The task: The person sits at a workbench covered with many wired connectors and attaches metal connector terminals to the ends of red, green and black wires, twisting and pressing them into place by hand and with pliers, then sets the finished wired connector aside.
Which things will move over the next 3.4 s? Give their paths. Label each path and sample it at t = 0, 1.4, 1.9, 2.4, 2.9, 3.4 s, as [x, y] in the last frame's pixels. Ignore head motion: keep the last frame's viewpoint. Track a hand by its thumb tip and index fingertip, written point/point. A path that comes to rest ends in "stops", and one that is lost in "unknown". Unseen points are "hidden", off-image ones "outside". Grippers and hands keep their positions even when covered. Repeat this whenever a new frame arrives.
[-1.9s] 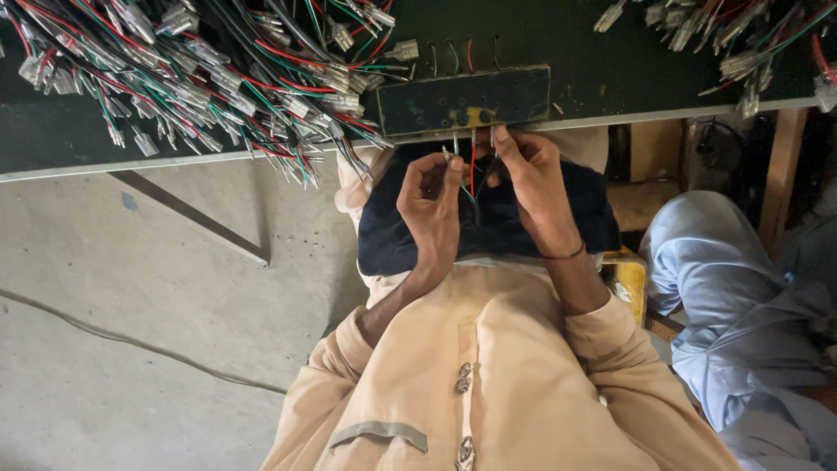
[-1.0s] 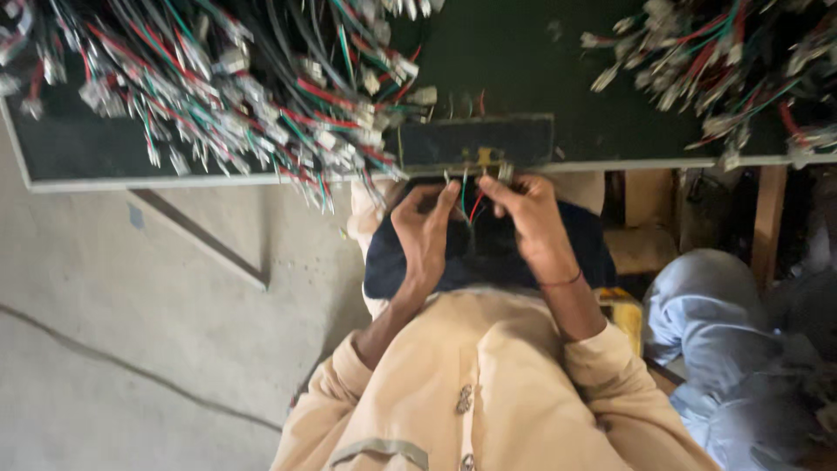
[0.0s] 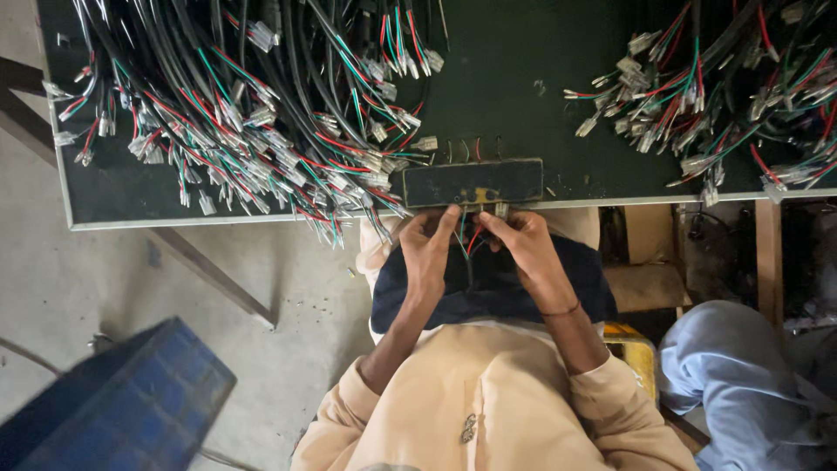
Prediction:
black cable with coloured wires and terminals: [468, 262] [460, 271] [507, 360] [573, 322] [619, 319] [620, 335]
left hand: [455, 204]/[457, 213] [369, 261]/[364, 257] [487, 354]/[487, 341] [559, 334]/[559, 307] [573, 333]/[611, 308] [603, 336]/[626, 308]
right hand: [481, 211]/[474, 216] [497, 320]/[506, 288] [525, 349]/[530, 338] [624, 314]/[585, 302] [637, 329]/[612, 299] [635, 348]/[630, 338]

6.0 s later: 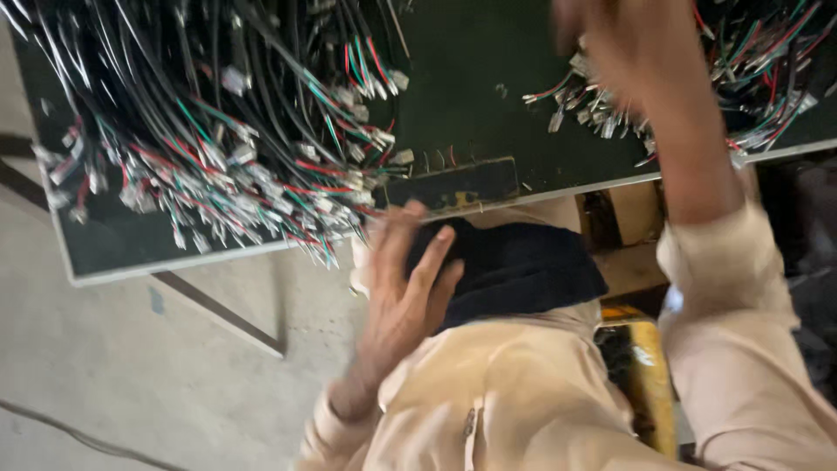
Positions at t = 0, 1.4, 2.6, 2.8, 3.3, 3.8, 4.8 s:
black cable with coloured wires and terminals: hidden [495, 288] [467, 286] [472, 290] [474, 286] [474, 287] [481, 285]
left hand: [455, 261]/[444, 226] [494, 288]/[501, 289] [450, 259]/[447, 243] [457, 255]/[452, 239] [460, 256]/[452, 243] [459, 251]/[462, 244] [463, 261]/[490, 253]
right hand: [578, 24]/[569, 18] [518, 248]/[512, 250] [491, 232]/[486, 237] [487, 213]/[484, 225] [491, 222]/[482, 228] [494, 222]/[487, 232] [498, 239]/[483, 241]

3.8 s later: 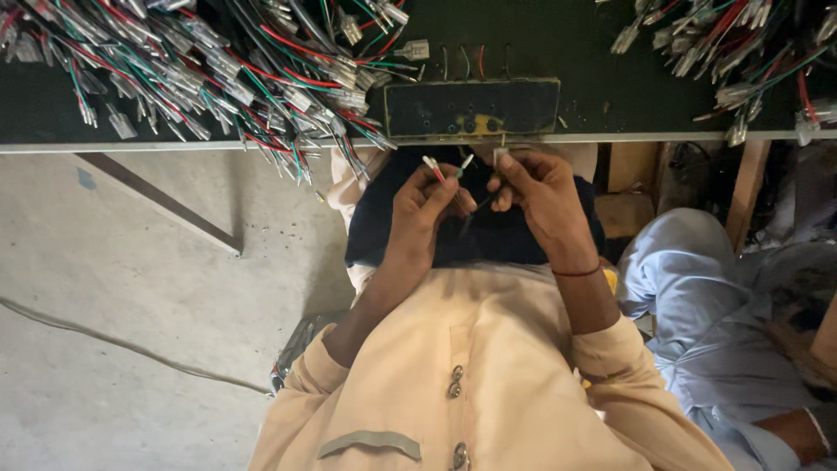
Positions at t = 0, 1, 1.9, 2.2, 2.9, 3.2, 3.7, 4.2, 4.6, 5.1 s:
left hand: [454, 177]/[457, 168] [458, 191]/[488, 186] [473, 197]/[474, 192] [472, 203]/[476, 195] [475, 198]/[467, 165] [485, 213]/[474, 195] [464, 194]/[467, 174] [461, 183]/[441, 179] [457, 184]/[461, 181] [460, 177]/[463, 183]
right hand: [500, 149]/[489, 160] [503, 172]/[484, 170] [504, 175]/[497, 170] [507, 159]/[496, 159] [484, 181]/[479, 170] [490, 175]/[493, 180] [479, 176]/[478, 180] [487, 183]/[473, 180] [499, 157]/[480, 171] [502, 145]/[478, 155]

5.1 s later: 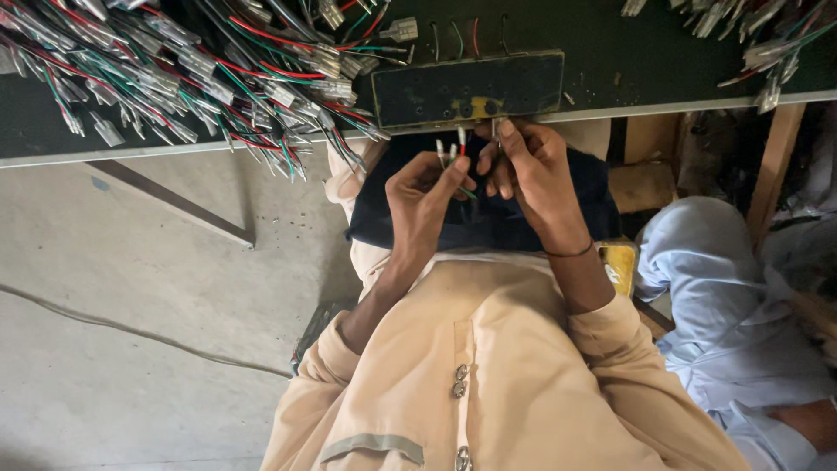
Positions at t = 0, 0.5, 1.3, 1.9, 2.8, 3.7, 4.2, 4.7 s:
black cable with coloured wires and terminals: [472, 205] [476, 205] [458, 195] [465, 198] [474, 193] [459, 194] stops
left hand: [462, 160]/[465, 166] [475, 153]/[476, 164] [451, 144]/[454, 156] [442, 155]/[450, 146] [462, 139]/[466, 155] [441, 134]/[445, 144] [441, 147]/[444, 151] [442, 134]/[444, 151]
right hand: [505, 123]/[480, 134] [505, 124]/[490, 142] [471, 145]/[465, 142] [477, 134]/[473, 134] [484, 131]/[482, 131] [474, 138]/[469, 135] [471, 135]/[465, 135] [454, 146]/[452, 146]

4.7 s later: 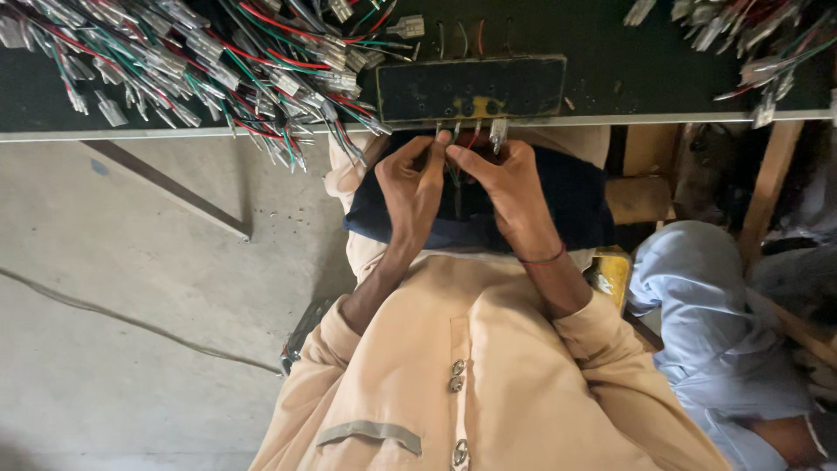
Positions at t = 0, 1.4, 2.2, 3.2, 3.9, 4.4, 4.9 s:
black cable with coloured wires and terminals: [458, 199] [519, 181] [521, 162] [528, 171] [529, 185] [538, 187] [530, 193]
small black metal-tipped tool: hidden hidden hidden hidden [688, 212] [645, 233] [609, 234]
left hand: [443, 134]/[445, 151] [450, 133]/[467, 137] [606, 229]/[659, 175] [617, 227]/[630, 203] [606, 219]/[607, 200] [596, 212]/[589, 195] [590, 235]/[606, 212]
right hand: [456, 147]/[453, 146] [591, 177]/[599, 161] [641, 220]/[644, 187] [685, 242]/[690, 236] [657, 193]/[692, 192] [609, 233]/[661, 221] [608, 251]/[623, 208]

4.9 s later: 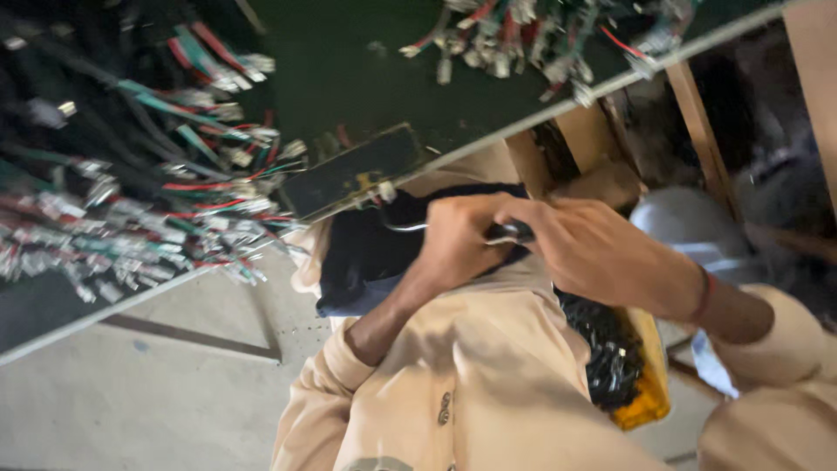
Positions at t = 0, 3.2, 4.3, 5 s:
black cable with coloured wires and terminals: hidden [488, 49] [442, 232] [412, 247]
left hand: [511, 240]/[510, 217] [390, 236]/[393, 214] [463, 236]/[462, 217] [396, 224]/[406, 229]
right hand: [530, 248]/[512, 209] [468, 67]/[463, 65] [467, 219]/[459, 174] [443, 192]/[435, 191]

